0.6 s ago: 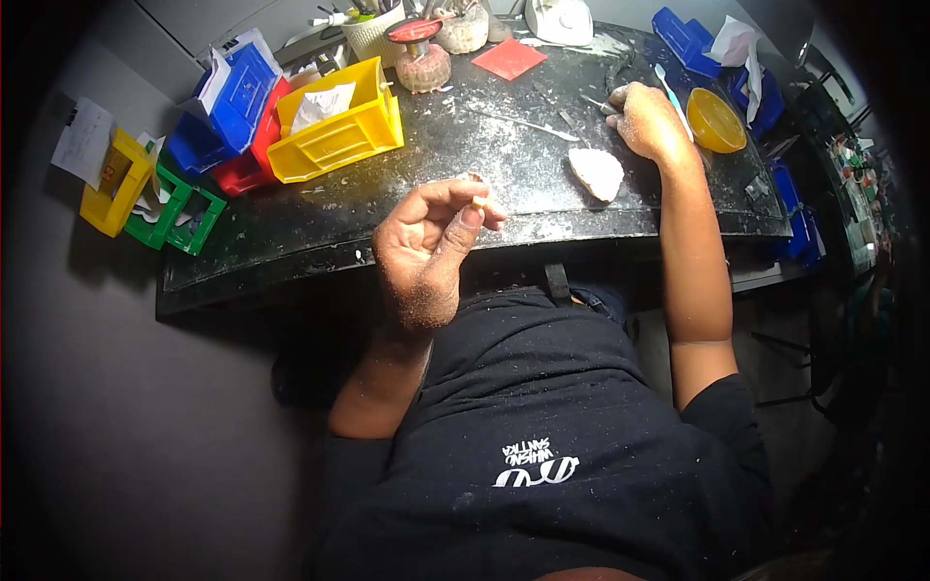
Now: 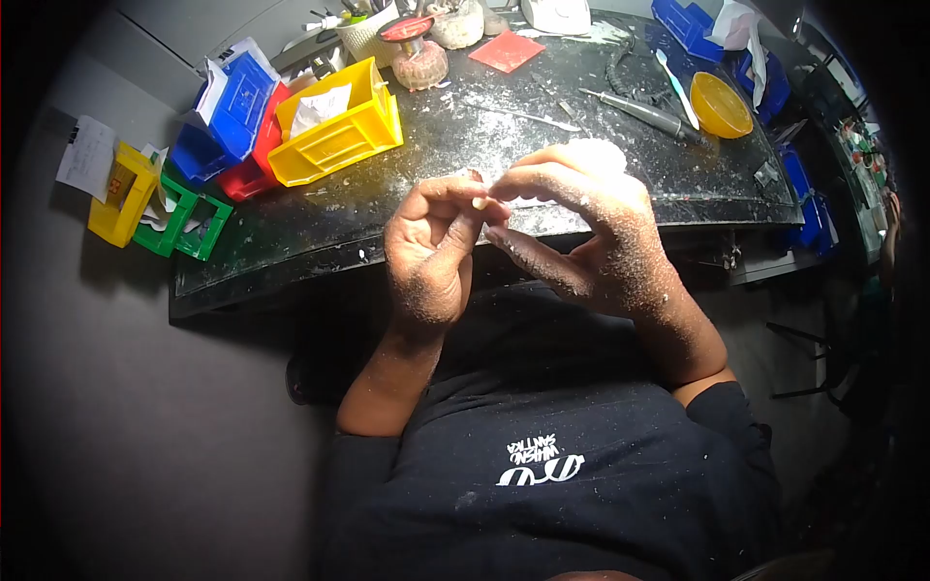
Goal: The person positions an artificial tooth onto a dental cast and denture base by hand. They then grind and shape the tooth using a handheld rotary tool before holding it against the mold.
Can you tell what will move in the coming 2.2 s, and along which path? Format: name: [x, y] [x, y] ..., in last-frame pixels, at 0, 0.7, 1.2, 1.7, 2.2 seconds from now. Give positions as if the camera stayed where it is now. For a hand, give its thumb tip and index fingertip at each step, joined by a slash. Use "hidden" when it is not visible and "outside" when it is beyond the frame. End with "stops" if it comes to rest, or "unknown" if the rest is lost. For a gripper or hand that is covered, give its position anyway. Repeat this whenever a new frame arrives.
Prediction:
small white artificial tooth: [480, 203] [459, 200] [451, 206] [490, 217] hidden
left hand: [475, 211]/[473, 191] [460, 207]/[451, 190] [456, 214]/[441, 192] [483, 221]/[468, 204] [491, 219]/[483, 199]
right hand: [509, 229]/[506, 191] [645, 540]/[594, 555] [655, 463]/[611, 475] [513, 231]/[516, 209] [523, 219]/[524, 202]

